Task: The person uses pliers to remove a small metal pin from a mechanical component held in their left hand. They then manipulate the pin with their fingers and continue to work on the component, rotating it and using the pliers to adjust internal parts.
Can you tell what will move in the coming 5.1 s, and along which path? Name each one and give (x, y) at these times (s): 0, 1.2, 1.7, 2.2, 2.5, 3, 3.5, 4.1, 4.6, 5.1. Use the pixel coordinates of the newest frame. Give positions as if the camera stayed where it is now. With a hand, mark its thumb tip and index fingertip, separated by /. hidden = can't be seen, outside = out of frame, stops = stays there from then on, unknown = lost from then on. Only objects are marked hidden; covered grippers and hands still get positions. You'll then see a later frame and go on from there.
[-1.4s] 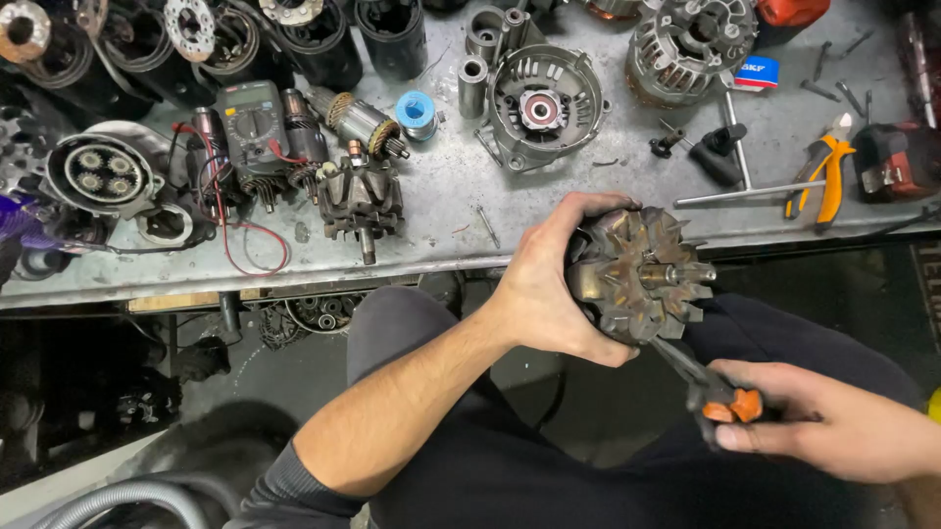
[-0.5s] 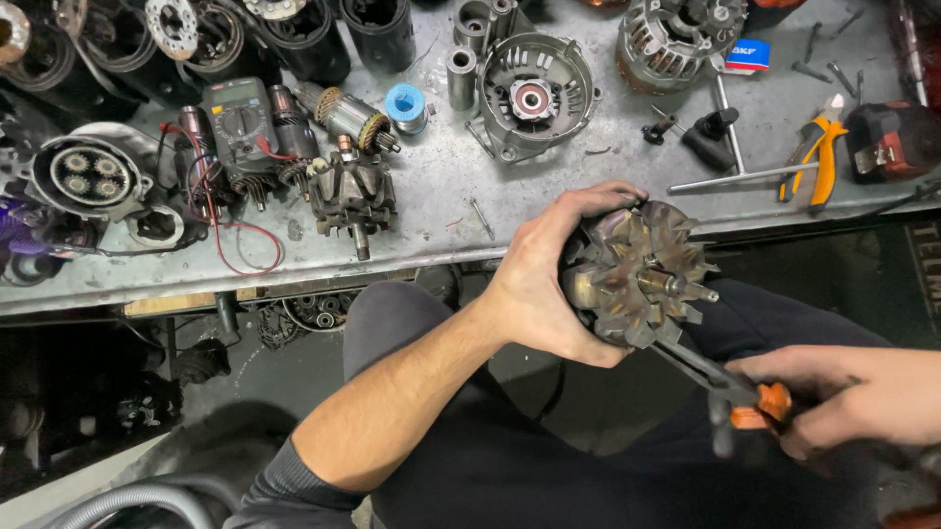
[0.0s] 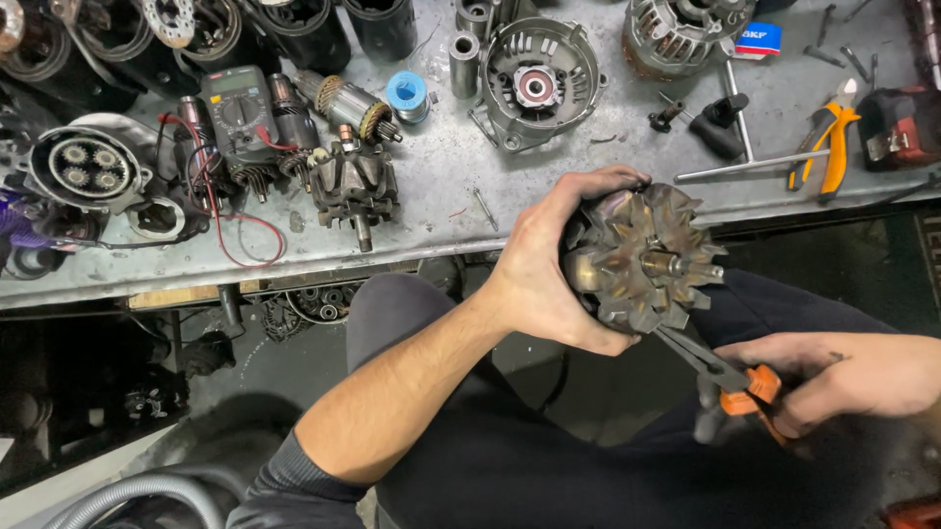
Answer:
alternator rotor with fan: (641, 260) (527, 296) (529, 328) (520, 327) (524, 330) (534, 342) (544, 346) (549, 350) (551, 349) (555, 340)
orange and black needle-nose pliers: (737, 382) (669, 411) (630, 455) (662, 451) (681, 454) (700, 445) (688, 465) (698, 461) (680, 477) (612, 501)
left hand: (628, 330)/(618, 190) (522, 368)/(491, 229) (453, 352)/(494, 249) (496, 359)/(491, 262) (511, 363)/(491, 270) (519, 379)/(508, 272) (530, 387)/(516, 277) (540, 394)/(522, 282) (536, 390)/(524, 284) (547, 375)/(532, 277)
right hand: (789, 431)/(699, 379) (688, 487)/(644, 425) (635, 519)/(610, 460) (671, 512)/(657, 458) (685, 508)/(670, 456) (693, 504)/(694, 439) (704, 526)/(690, 478) (714, 510)/(711, 460) (719, 527)/(666, 476) (659, 520)/outside

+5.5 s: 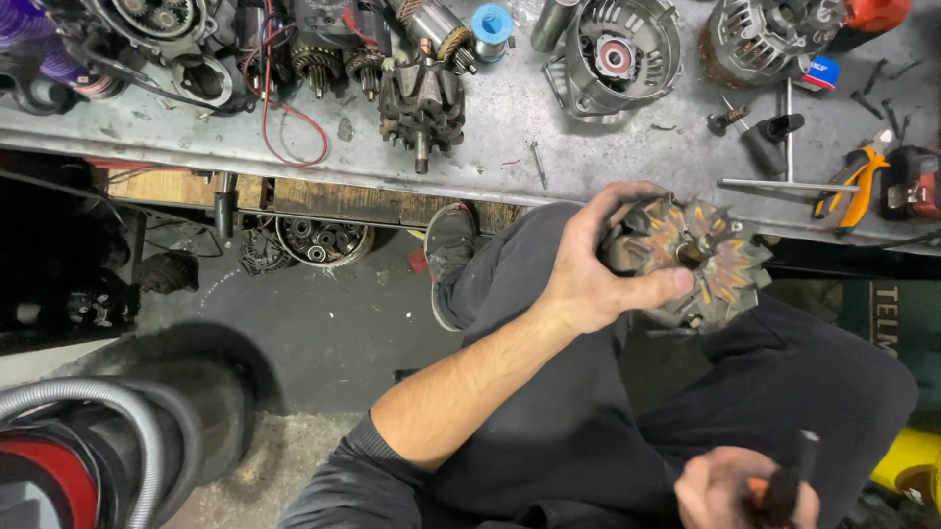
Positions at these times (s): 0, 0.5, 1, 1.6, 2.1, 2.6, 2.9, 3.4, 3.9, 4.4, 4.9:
alternator rotor with fan: (687, 263) (678, 252) (672, 248) (674, 247) (674, 242) (679, 246) (678, 244) (679, 244) (678, 242) (632, 257) (638, 259)
orange and black needle-nose pliers: (779, 489) (722, 429) (704, 433) (691, 434) (667, 430) (659, 431) (672, 423) (653, 425) (785, 416) (729, 381) (776, 357)
left hand: (685, 284)/(659, 204) (676, 270)/(649, 191) (671, 268)/(644, 190) (672, 266)/(645, 188) (675, 260)/(647, 186) (680, 266)/(652, 187) (676, 264)/(649, 187) (679, 262)/(651, 187) (676, 242)/(645, 187) (624, 232)/(587, 202) (629, 241)/(598, 211)
right hand: (784, 502)/(714, 491) (742, 484)/(683, 444) (741, 474)/(663, 453) (719, 470)/(652, 454) (683, 469)/(628, 448) (666, 470)/(626, 447) (689, 466)/(638, 440) (619, 447)/(622, 475) (774, 474)/(725, 419) (729, 406)/(746, 352) (825, 412)/(818, 344)

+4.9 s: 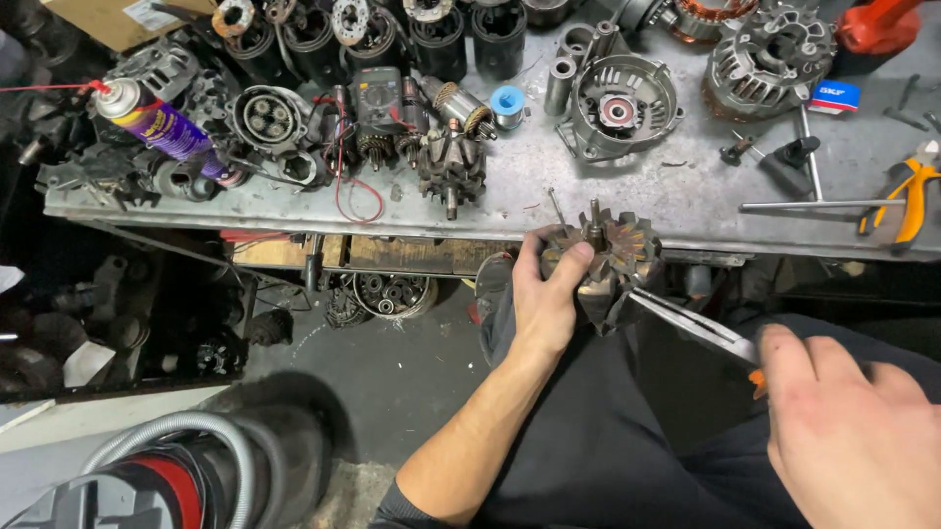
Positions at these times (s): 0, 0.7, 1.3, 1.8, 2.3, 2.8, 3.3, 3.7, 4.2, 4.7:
alternator rotor with fan: (603, 264) (613, 263) (615, 265) (615, 265) (616, 267) (620, 268) (625, 267) (624, 265) (633, 274) (622, 273)
orange and black needle-nose pliers: (740, 348) (732, 349) (705, 361) (740, 346) (741, 338) (742, 371) (756, 328) (752, 339) (710, 332) (724, 332)
left hand: (585, 247)/(571, 229) (601, 249)/(577, 231) (596, 251)/(580, 232) (598, 254)/(580, 234) (601, 256)/(583, 235) (609, 257)/(590, 238) (614, 257)/(588, 234) (613, 256)/(588, 232) (622, 262)/(595, 238) (600, 262)/(587, 240)
right hand: (792, 401)/(776, 333) (771, 377)/(803, 390) (705, 392)/(724, 357) (767, 377)/(771, 329) (784, 382)/(779, 325) (786, 406)/(794, 370) (812, 347)/(803, 317) (796, 380)/(780, 331) (697, 348)/(716, 310) (706, 346)/(728, 313)

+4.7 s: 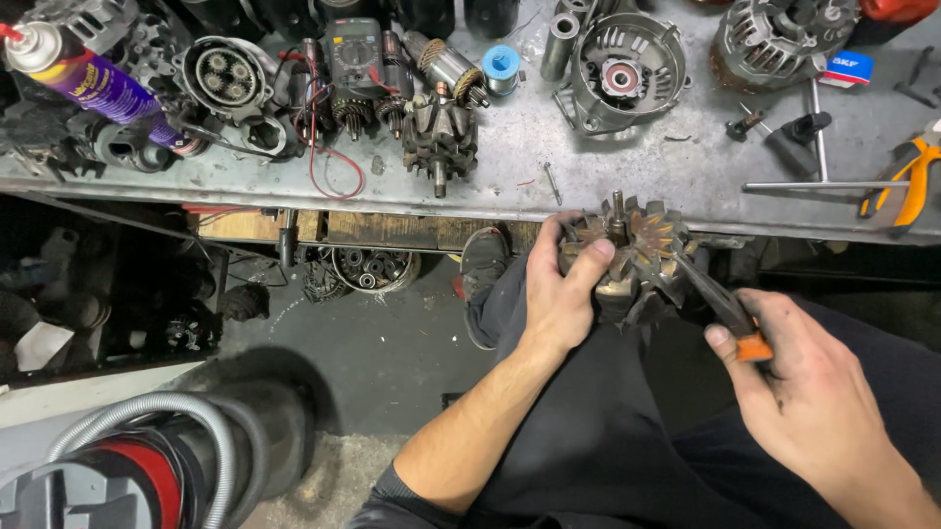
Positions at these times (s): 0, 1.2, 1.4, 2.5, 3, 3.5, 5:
alternator rotor with fan: (628, 256) (603, 260) (596, 255) (680, 158) (685, 152) (707, 143) (692, 72)
orange and black needle-nose pliers: (737, 320) (707, 337) (698, 327) (762, 258) (758, 254) (771, 247) (726, 162)
small metal pin: hidden (652, 288) (646, 283) (718, 214) (715, 209) (741, 197) hidden
left hand: (606, 244)/(589, 219) (564, 256)/(572, 214) (554, 258)/(557, 210) (700, 188)/(654, 121) (708, 181)/(665, 126) (717, 168)/(708, 97) (742, 144)/(738, 90)
right hand: (718, 335)/(741, 299) (682, 348)/(695, 321) (679, 341)/(689, 309) (743, 270)/(757, 251) (737, 270)/(748, 253) (749, 264)/(762, 250) (727, 192)/(742, 156)

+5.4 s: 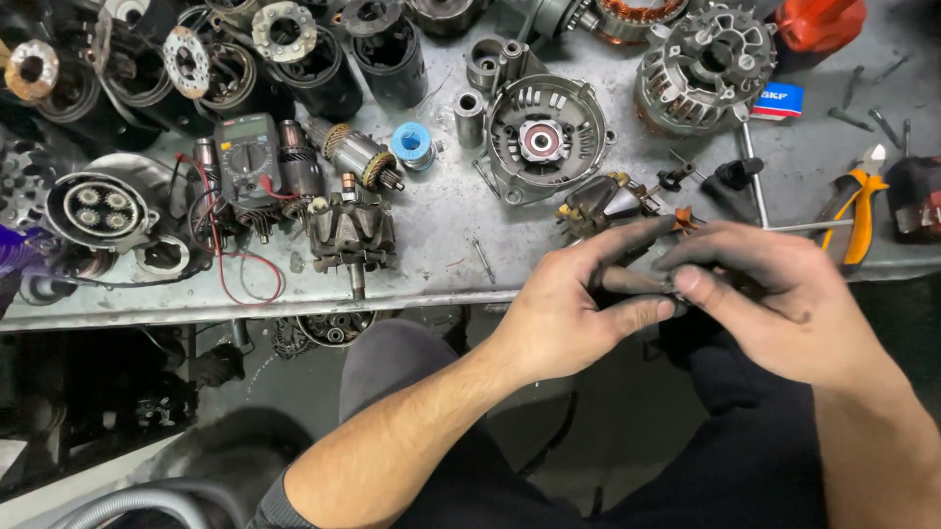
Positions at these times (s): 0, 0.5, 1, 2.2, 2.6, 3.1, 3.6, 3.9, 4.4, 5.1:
small metal pin: (669, 284) (674, 283) (670, 272) (657, 262) (672, 267) (664, 264) (668, 264) (678, 271) (695, 288) (699, 290)
left hand: (668, 314)/(663, 220) (668, 299)/(663, 229) (662, 289)/(664, 282) (649, 282)/(647, 262) (657, 273)/(653, 256) (647, 270)/(643, 254) (649, 270)/(644, 257) (664, 277)/(662, 261) (676, 295)/(679, 272) (681, 307)/(673, 282)
right hand: (695, 275)/(685, 253) (684, 290)/(685, 268) (694, 267)/(694, 254) (694, 274)/(678, 247) (683, 271)/(680, 251) (680, 283)/(677, 248) (680, 268)/(677, 253) (691, 268)/(688, 260) (719, 288)/(703, 295) (709, 288)/(705, 282)

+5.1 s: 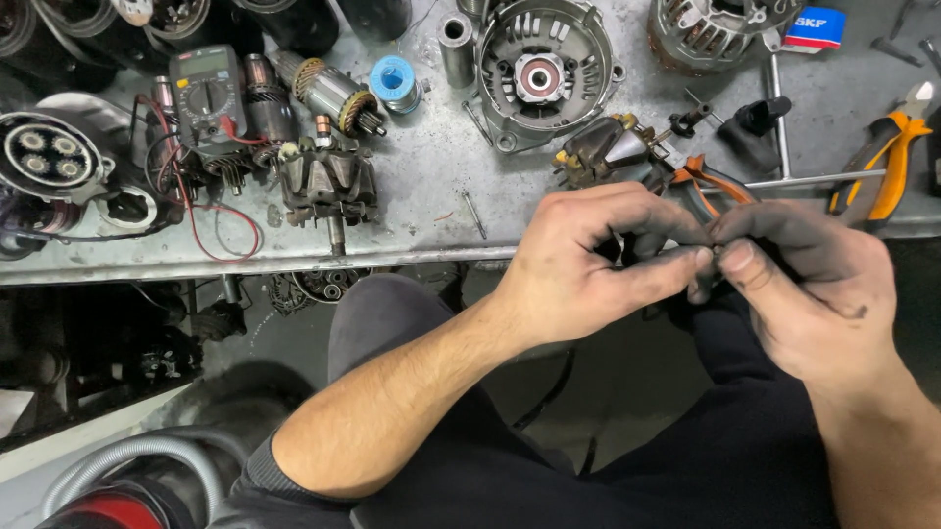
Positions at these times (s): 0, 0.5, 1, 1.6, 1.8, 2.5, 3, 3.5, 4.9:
small metal pin: (716, 251) (722, 270) (713, 263) (702, 256) (710, 259) (718, 272) (728, 273) (727, 277) (737, 289)
left hand: (695, 270)/(687, 242) (695, 277)/(703, 260) (700, 264)/(704, 238) (693, 268)/(686, 220) (696, 278)/(661, 245) (693, 279)/(660, 260) (721, 271)/(645, 227) (695, 272)/(633, 236) (714, 317)/(719, 285)
right hand: (728, 250)/(724, 242) (734, 263)/(710, 268) (731, 245)/(711, 230) (719, 238)/(726, 234) (730, 223)/(735, 233) (758, 263)/(757, 260) (736, 264)/(772, 263) (717, 304)/(748, 296) (762, 272)/(777, 276)

